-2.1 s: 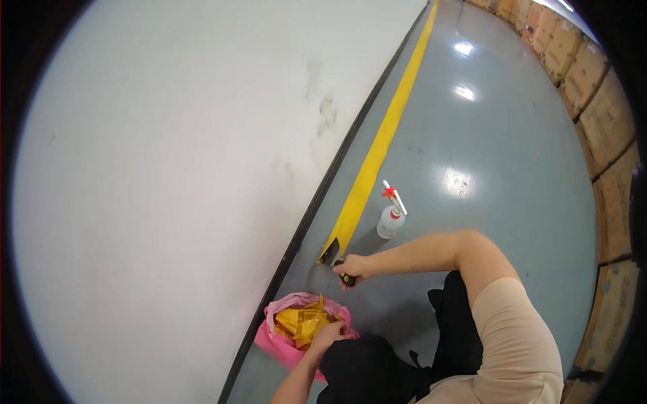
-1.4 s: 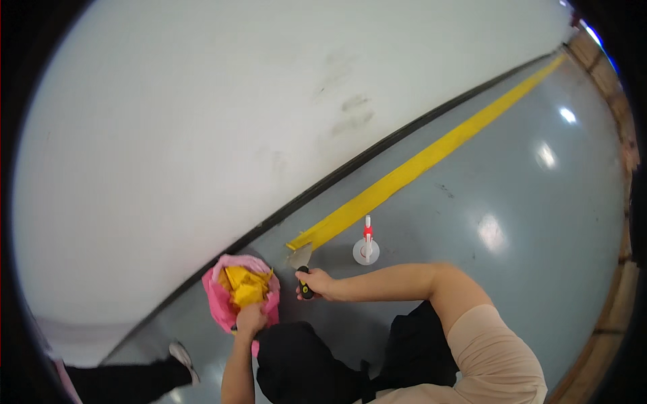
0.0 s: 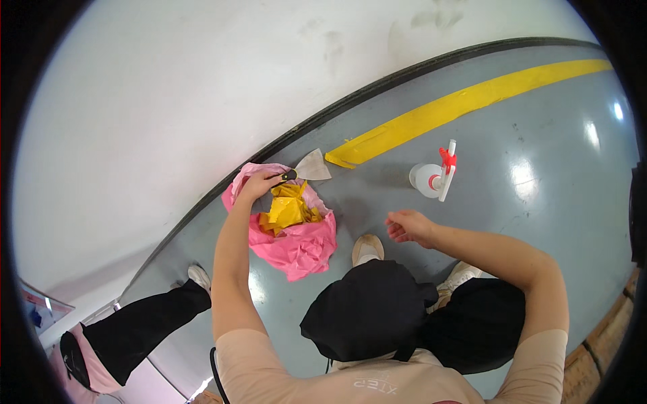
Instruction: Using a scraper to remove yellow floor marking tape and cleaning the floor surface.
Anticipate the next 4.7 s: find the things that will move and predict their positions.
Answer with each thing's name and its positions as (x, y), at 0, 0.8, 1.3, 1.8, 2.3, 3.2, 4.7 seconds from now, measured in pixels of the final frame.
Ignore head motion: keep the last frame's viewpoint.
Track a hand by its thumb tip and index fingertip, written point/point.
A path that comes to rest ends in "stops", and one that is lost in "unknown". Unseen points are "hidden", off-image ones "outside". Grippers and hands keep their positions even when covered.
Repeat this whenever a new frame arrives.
metal scraper with black and yellow handle: (301, 171) (302, 164) (320, 151) (319, 174) (342, 174) (355, 173) (345, 169)
gray cloth: (263, 202) (264, 198) (277, 209) (290, 221) (309, 224) (343, 232) (326, 224)
yellow floor marking tape: (341, 159) (340, 154) (355, 148) (352, 149) (358, 144) (353, 140) (354, 136)
left hand: (278, 178)/(279, 176) (287, 171)/(283, 172) (304, 152)/(292, 152) (302, 183)/(296, 188) (325, 192)/(315, 200) (345, 192)/(344, 200) (336, 187)/(335, 192)
right hand: (388, 213)/(387, 224) (380, 233)/(380, 245) (379, 237)/(379, 248) (388, 237)/(388, 247) (367, 227)/(367, 238) (348, 186)/(338, 195) (337, 179)/(330, 187)

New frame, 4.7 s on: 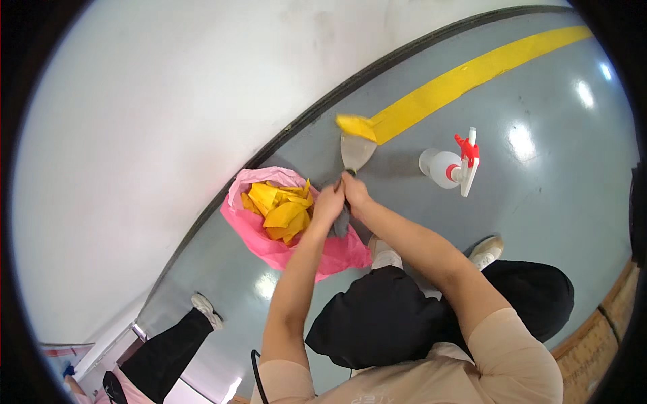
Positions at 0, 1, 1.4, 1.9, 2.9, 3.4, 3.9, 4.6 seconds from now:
metal scraper with black and yellow handle: (353, 163) (375, 180) (380, 172) (366, 177) (359, 153) (360, 163) (365, 160) (339, 153)
gray cloth: (341, 222) (375, 249) (386, 240) (370, 244) (350, 217) (352, 227) (376, 235) (332, 209)
left hand: (347, 183)/(345, 187) (367, 204)/(365, 199) (377, 196)/(380, 195) (363, 198)/(364, 194) (348, 176)/(350, 177) (357, 189)/(358, 194) (364, 197)/(366, 203) (333, 171)/(336, 180)
right hand: (346, 174)/(339, 183) (369, 187)/(363, 198) (377, 180)/(372, 194) (362, 182)/(357, 195) (350, 159)/(344, 172) (357, 170)/(352, 184) (361, 165)/(356, 180) (395, 228)/(402, 234)

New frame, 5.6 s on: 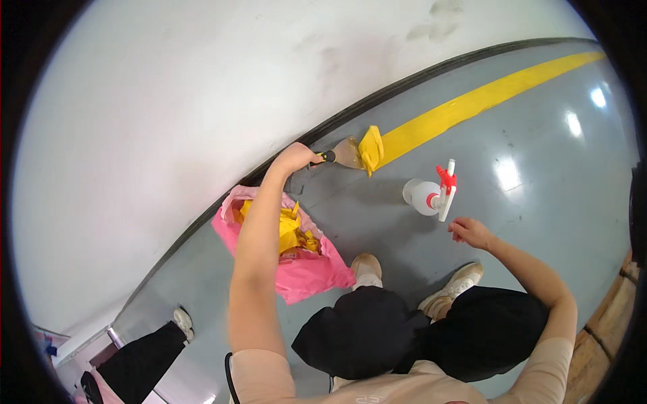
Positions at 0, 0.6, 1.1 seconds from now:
metal scraper with black and yellow handle: (339, 155) (364, 166) (351, 139)
gray cloth: (291, 185) (318, 203) (298, 174)
yellow floor marking tape: (371, 149) (393, 153) (393, 153)
left hand: (318, 157)/(308, 161) (333, 172)/(331, 183) (325, 147)/(322, 155)
right hand: (455, 225)/(455, 233) (456, 235)/(452, 241) (483, 271)/(478, 270)

